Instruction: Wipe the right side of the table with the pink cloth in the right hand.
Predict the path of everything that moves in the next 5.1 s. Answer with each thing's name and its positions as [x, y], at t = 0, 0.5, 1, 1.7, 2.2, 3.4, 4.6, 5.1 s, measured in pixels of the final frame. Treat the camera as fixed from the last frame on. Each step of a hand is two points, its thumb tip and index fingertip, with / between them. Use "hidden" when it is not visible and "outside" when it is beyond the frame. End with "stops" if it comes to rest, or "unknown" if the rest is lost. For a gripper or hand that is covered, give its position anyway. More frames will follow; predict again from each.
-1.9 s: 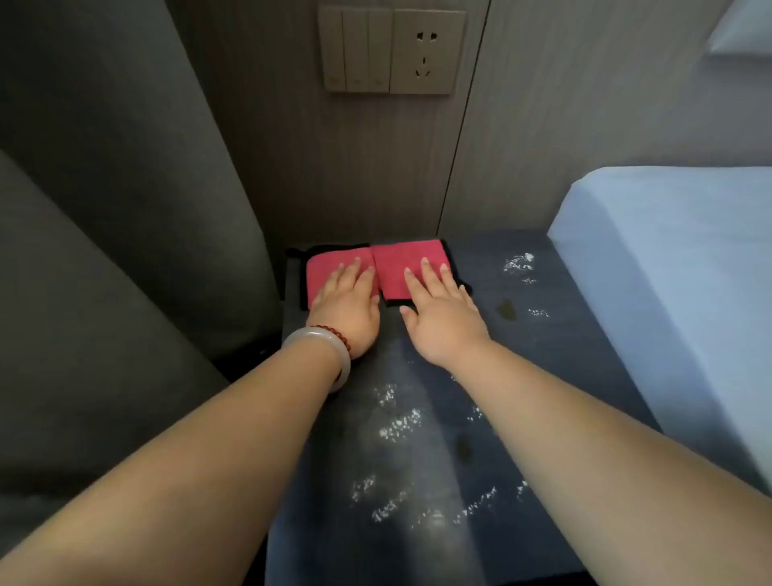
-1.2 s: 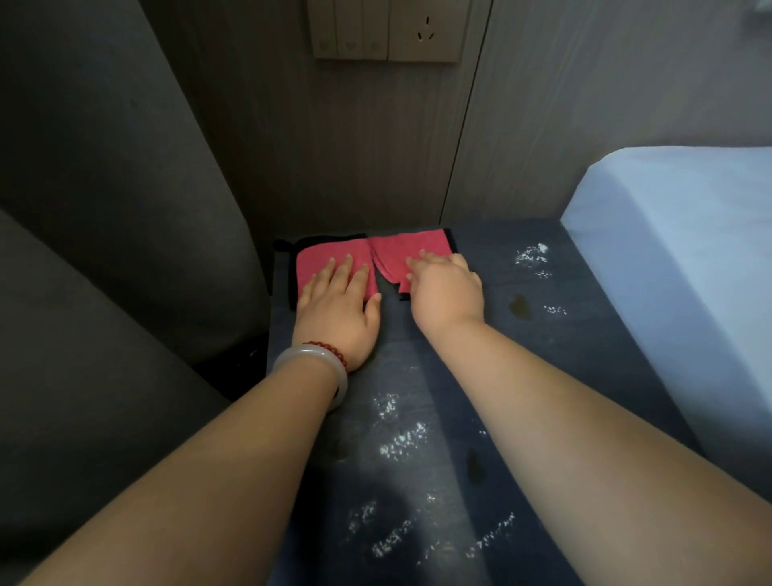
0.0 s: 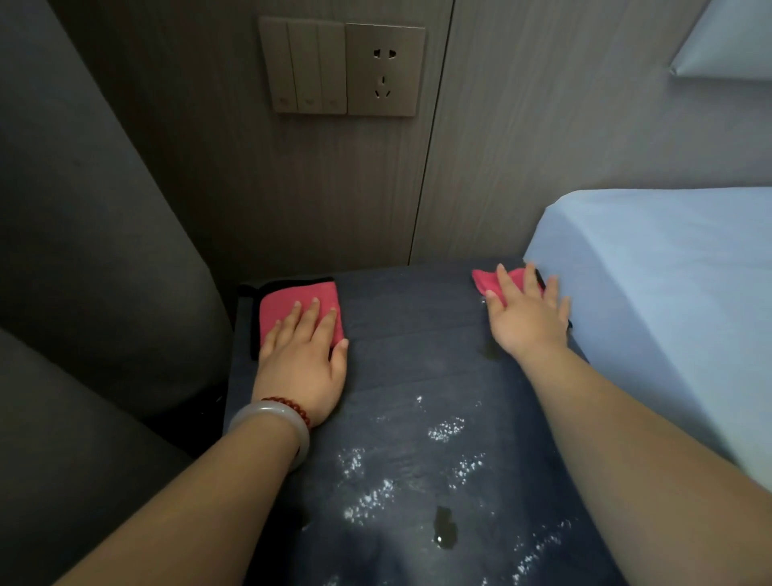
pink cloth with black trim: [514, 290] [511, 285] [516, 277] [404, 292] [405, 286] [411, 299] [507, 320] [456, 338]
right hand: [494, 291]/[505, 265] [499, 288]/[514, 264] [495, 275]/[507, 254] [391, 294]/[386, 267] [361, 296]/[364, 264] [376, 303]/[373, 271] [470, 311]/[478, 281] [438, 324]/[446, 289]

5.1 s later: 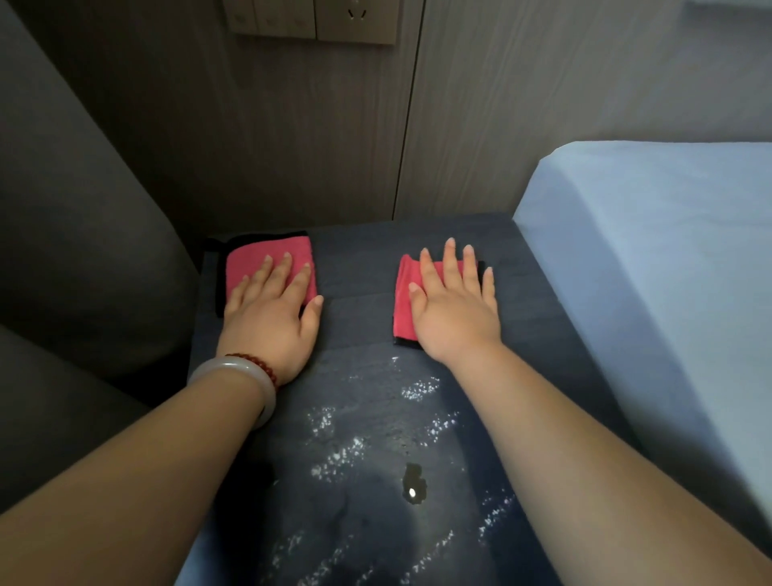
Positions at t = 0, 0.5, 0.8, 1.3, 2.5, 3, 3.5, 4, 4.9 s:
pink cloth with black trim: [437, 297] [433, 293] [447, 304] [473, 308] [452, 306] [481, 294] [489, 279] [539, 301] [554, 360]
left hand: [317, 295]/[305, 259] [316, 296]/[304, 261] [317, 294]/[305, 260] [317, 295]/[304, 261] [317, 293]/[304, 260] [318, 296]/[305, 261] [319, 294]/[304, 262] [339, 302]/[335, 270] [378, 310]/[381, 275]
right hand: [417, 282]/[428, 246] [412, 279]/[427, 242] [423, 284]/[432, 251] [444, 303]/[452, 266] [417, 300]/[429, 265] [453, 283]/[465, 253] [455, 269]/[471, 242] [505, 292]/[523, 265] [519, 350]/[534, 313]

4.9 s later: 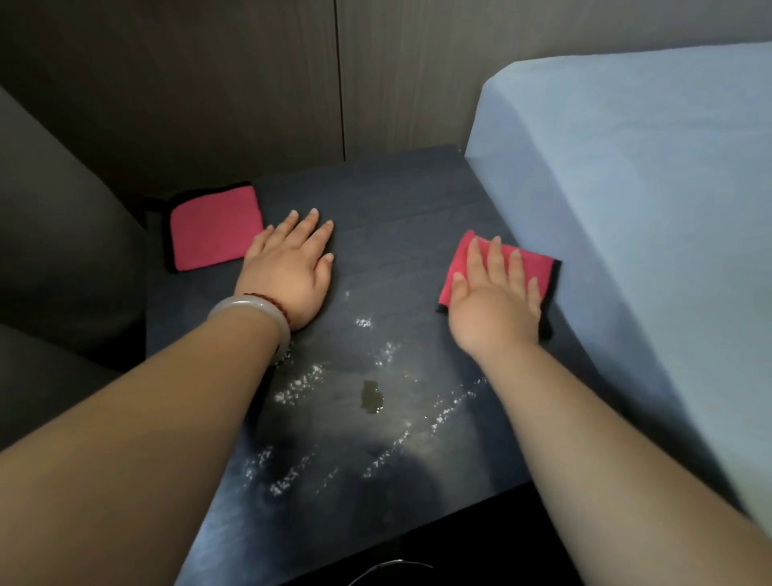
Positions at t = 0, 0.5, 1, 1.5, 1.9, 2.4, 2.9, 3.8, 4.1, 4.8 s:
pink cloth with black trim: [498, 278] [429, 335] [451, 352] [486, 339] [474, 358] [520, 345] [499, 376] [476, 324] [454, 349] [460, 385]
left hand: [327, 251]/[329, 218] [327, 251]/[326, 219] [322, 253]/[323, 224] [343, 295]/[329, 258] [342, 296]/[331, 261] stops
right hand: [464, 273]/[479, 237] [391, 337]/[399, 287] [421, 351]/[419, 300] [464, 338]/[467, 292] [453, 358]/[453, 308] [491, 333]/[503, 293] [476, 358]/[476, 318] [462, 311]/[461, 268] [431, 344]/[423, 295] [435, 379]/[442, 323]

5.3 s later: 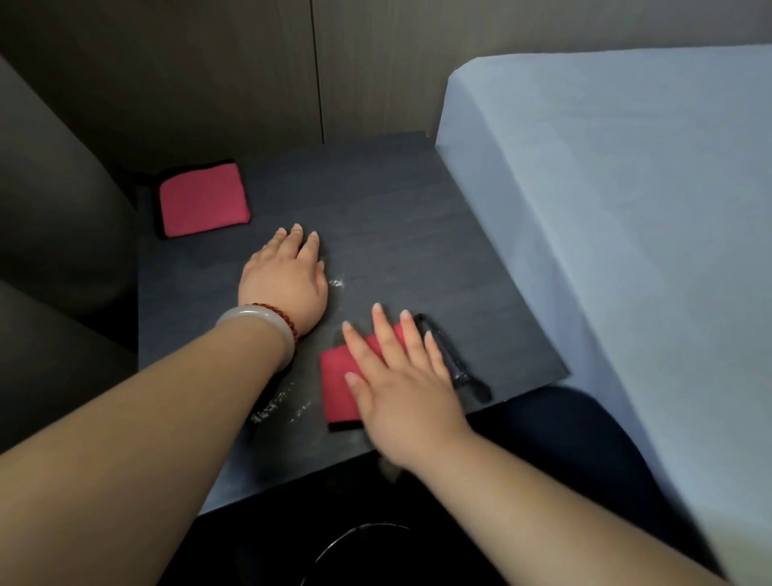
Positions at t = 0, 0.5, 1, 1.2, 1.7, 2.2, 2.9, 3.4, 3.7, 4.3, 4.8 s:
pink cloth with black trim: [372, 375] [381, 353] [386, 263] [296, 306] [291, 299] [314, 232] [300, 220] [303, 215] [281, 167] [331, 294] [388, 279]
left hand: [317, 261]/[311, 230] [256, 231]/[238, 191] [253, 231]/[238, 197] [252, 233]/[237, 198] [252, 233]/[236, 196] [248, 233]/[237, 195] stops
right hand: [350, 371]/[348, 318] [366, 345]/[367, 297] [372, 255]/[384, 222] [282, 297]/[288, 252] [273, 294]/[274, 248] [299, 224]/[304, 191] [285, 217]/[287, 181] [289, 211]/[292, 178] [266, 167]/[268, 140] [319, 284]/[339, 233] [370, 272]/[399, 230]

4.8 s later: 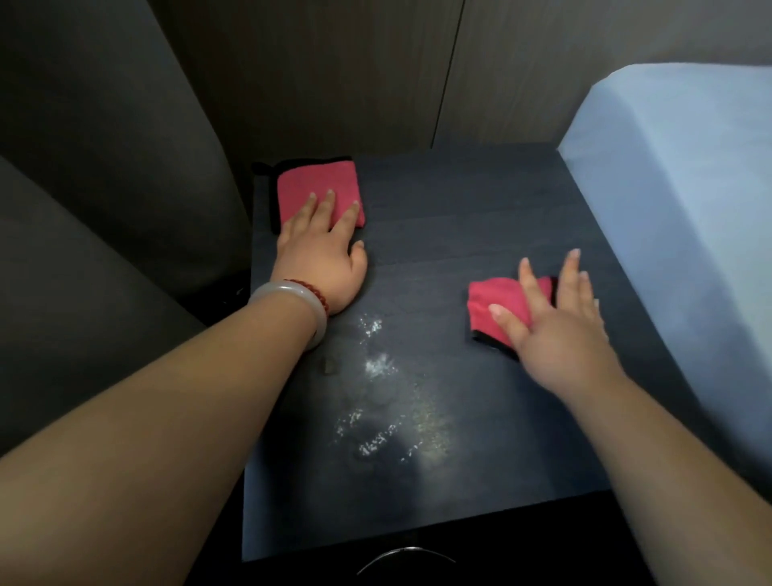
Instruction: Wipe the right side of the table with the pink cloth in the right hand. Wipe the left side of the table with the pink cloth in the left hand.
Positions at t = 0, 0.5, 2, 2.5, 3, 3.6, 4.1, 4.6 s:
pink cloth with black trim: [511, 312] [476, 337] [382, 425] [457, 363] [360, 321] [334, 293] [334, 292] [334, 285]
pink cloth with black trim: [318, 193] [318, 193] [318, 193] [318, 193] [318, 193] [316, 197] [421, 183] [440, 188]
left hand: [358, 239]/[351, 198] [357, 240]/[350, 198] [356, 241]/[349, 200] [431, 305]/[434, 265] [383, 325]/[372, 293] [361, 311]/[358, 279] [364, 307]/[358, 273] [364, 294]/[362, 249]
right hand: [492, 301]/[526, 256] [457, 323]/[474, 263] [371, 429]/[363, 364] [487, 322]/[498, 275] [520, 326]/[523, 294] [333, 217]/[325, 182] [462, 203]/[442, 180] [416, 223]/[426, 183]

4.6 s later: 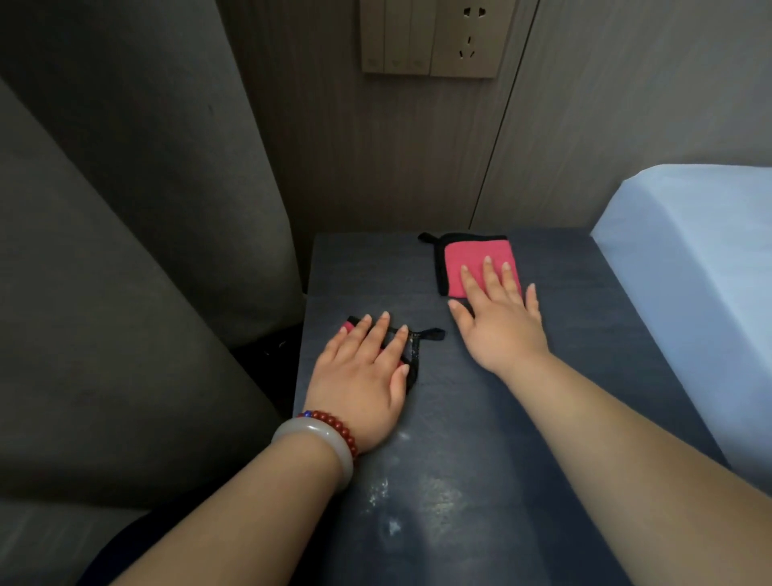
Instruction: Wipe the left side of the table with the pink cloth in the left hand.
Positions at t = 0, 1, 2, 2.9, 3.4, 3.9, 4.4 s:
pink cloth with black trim: [378, 353] [384, 274] [395, 374] [343, 310] [355, 351] [354, 431] [386, 485]
left hand: [405, 363]/[405, 319] [412, 278]/[408, 251] [422, 394]/[421, 355] [372, 318]/[367, 289] [383, 365]/[384, 328] [392, 456]/[394, 406] [420, 530]/[425, 467]
right hand: [455, 298]/[466, 262] [465, 296]/[470, 263] [491, 303]/[484, 273] [527, 392]/[517, 349] [528, 389]/[517, 347] stops

